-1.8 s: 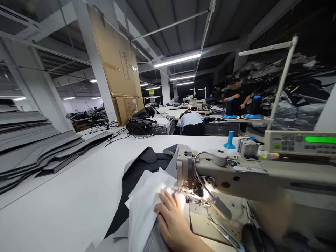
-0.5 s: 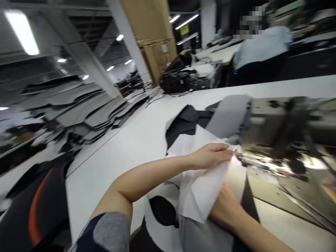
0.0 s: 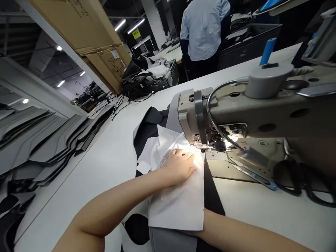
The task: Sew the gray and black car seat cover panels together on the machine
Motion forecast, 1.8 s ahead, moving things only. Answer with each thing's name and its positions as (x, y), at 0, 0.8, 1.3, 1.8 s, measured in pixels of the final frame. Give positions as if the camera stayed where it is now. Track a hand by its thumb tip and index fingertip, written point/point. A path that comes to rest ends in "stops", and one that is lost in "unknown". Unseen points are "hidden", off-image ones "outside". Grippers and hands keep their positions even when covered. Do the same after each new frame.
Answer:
left hand: (197, 169)/(195, 159) (202, 170)/(200, 153) (202, 171)/(200, 155) (207, 173)/(200, 165)

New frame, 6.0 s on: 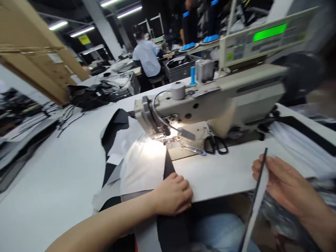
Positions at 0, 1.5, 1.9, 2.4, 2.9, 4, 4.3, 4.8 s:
gray and black seat cover with white flaps: (141, 178) (141, 185) (141, 187) (139, 187) (142, 182) (142, 188) (141, 186) (140, 181)
black-edged retainer strip: (256, 200) (171, 179) (171, 179) (169, 170) hidden hidden hidden hidden
left hand: (190, 208)/(185, 196) (168, 169)/(166, 166) (154, 163)/(160, 149) (154, 167)/(161, 149) (157, 160)/(167, 149) (154, 170)/(161, 154) (159, 167)/(161, 152) (157, 162)/(167, 154)
right hand: (261, 160)/(254, 164) (167, 182)/(164, 161) (166, 180)/(163, 161) (161, 183)/(156, 175) (170, 188)/(161, 179) (163, 200)/(156, 180) (158, 191)/(153, 181) (168, 194)/(157, 180)

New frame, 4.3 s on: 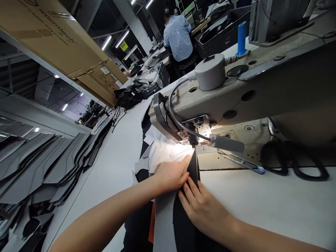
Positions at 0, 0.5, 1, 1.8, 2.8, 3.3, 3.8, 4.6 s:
gray and black seat cover with white flaps: (165, 193) (164, 186) (164, 183) (166, 179) (167, 178) (162, 174) (161, 170) (163, 165)
left hand: (186, 173)/(189, 155) (182, 169)/(196, 159) (189, 158)/(194, 159) (168, 137)/(172, 134) (180, 155)/(187, 159) (186, 158)/(191, 155) (184, 160)/(192, 160) (183, 179)/(191, 161)
right hand: (184, 202)/(179, 189) (196, 210)/(183, 190) (194, 181)/(186, 173) (197, 177)/(184, 172) unknown

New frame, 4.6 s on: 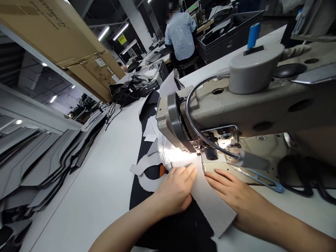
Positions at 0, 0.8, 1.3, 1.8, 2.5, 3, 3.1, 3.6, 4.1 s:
gray and black seat cover with white flaps: (165, 175) (162, 169) (162, 165) (162, 162) (161, 158) (160, 154) (159, 153) (159, 146) (159, 139)
left hand: (189, 192)/(199, 172) (197, 180)/(202, 170) (191, 160)/(194, 165) (195, 176)/(207, 170) (195, 175)/(202, 167) (195, 173)/(201, 171) (191, 172)/(198, 171) (195, 167)/(200, 161) (194, 160)/(198, 158)
right hand: (218, 204)/(200, 193) (209, 199)/(194, 192) (201, 199)/(190, 193) (207, 195)/(194, 187) (209, 195)/(195, 185) (194, 213)/(186, 199) (192, 213)/(183, 200) (191, 216)/(185, 191) (188, 204)/(184, 180)

